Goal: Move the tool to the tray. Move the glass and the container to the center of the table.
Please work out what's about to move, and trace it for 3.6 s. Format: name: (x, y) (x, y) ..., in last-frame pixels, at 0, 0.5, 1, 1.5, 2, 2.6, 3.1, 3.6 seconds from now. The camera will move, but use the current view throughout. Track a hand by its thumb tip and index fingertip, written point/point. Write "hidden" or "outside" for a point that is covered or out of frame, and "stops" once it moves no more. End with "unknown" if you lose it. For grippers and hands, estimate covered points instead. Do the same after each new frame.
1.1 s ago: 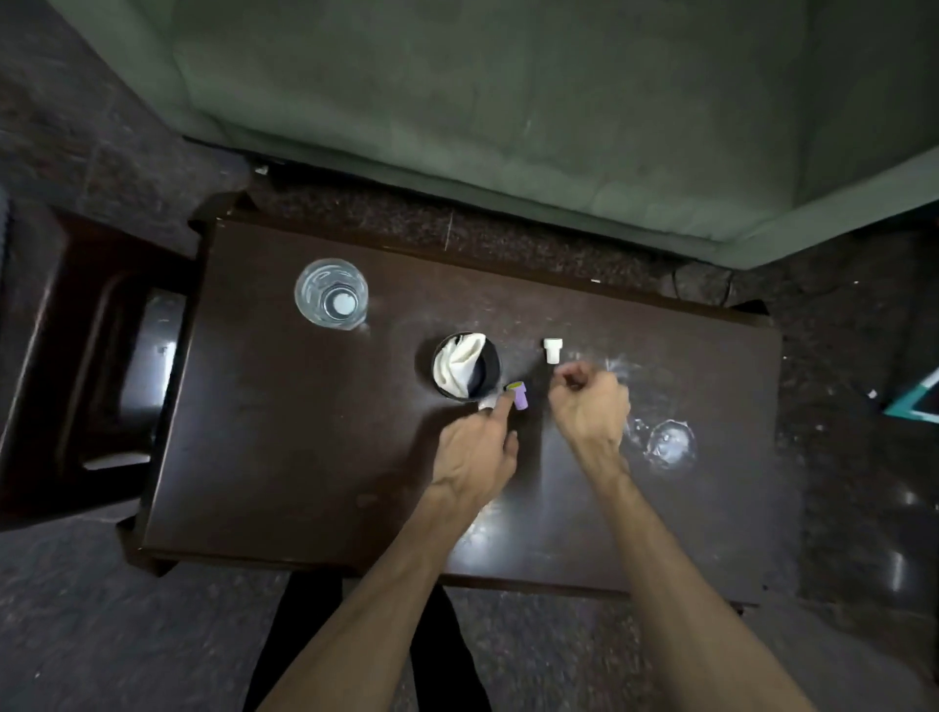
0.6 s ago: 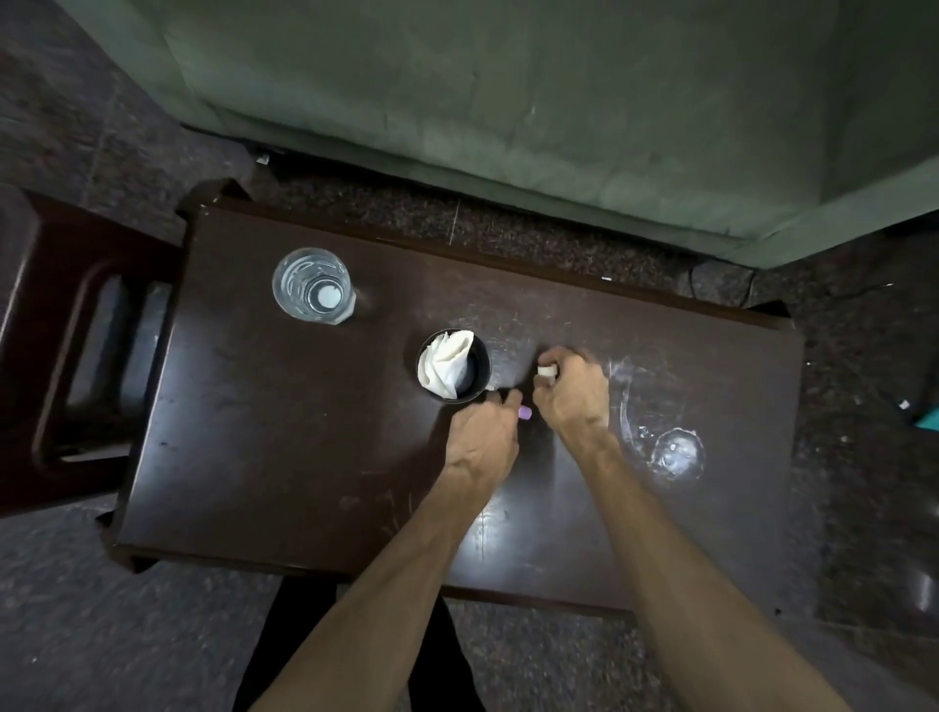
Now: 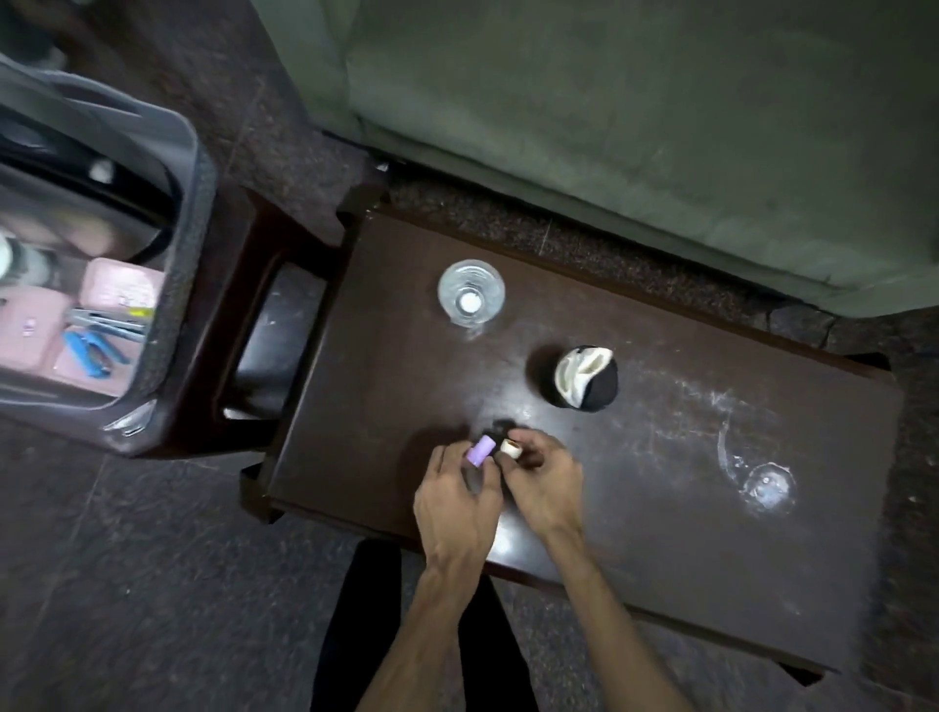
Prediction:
small purple bottle: (481, 451) (94, 346) (48, 356) (61, 350) stops
small white bottle: (511, 448) (174, 333) (107, 337) (120, 347) stops
clear drinking glass: (471, 294) (471, 294) (471, 294) (471, 294) (471, 294) (479, 292) (485, 378) (487, 389)
black container with white tissues: (585, 379) (585, 379) (585, 379) (585, 379) (585, 379) (579, 373) (561, 398) (562, 407)
left hand: (488, 462)/(478, 452) (90, 336)/(85, 351) (27, 344)/(28, 370) (74, 389)/(69, 381) (431, 379)/(411, 325) (497, 324)/(462, 258) (500, 406)/(472, 355) (501, 421)/(476, 363)
right hand: (501, 456)/(505, 436) (158, 344)/(163, 322) (84, 359)/(92, 335) (164, 356)/(155, 346) (477, 382)/(498, 355) (550, 392)/(607, 343) (536, 427)/(588, 369) (535, 434)/(589, 384)

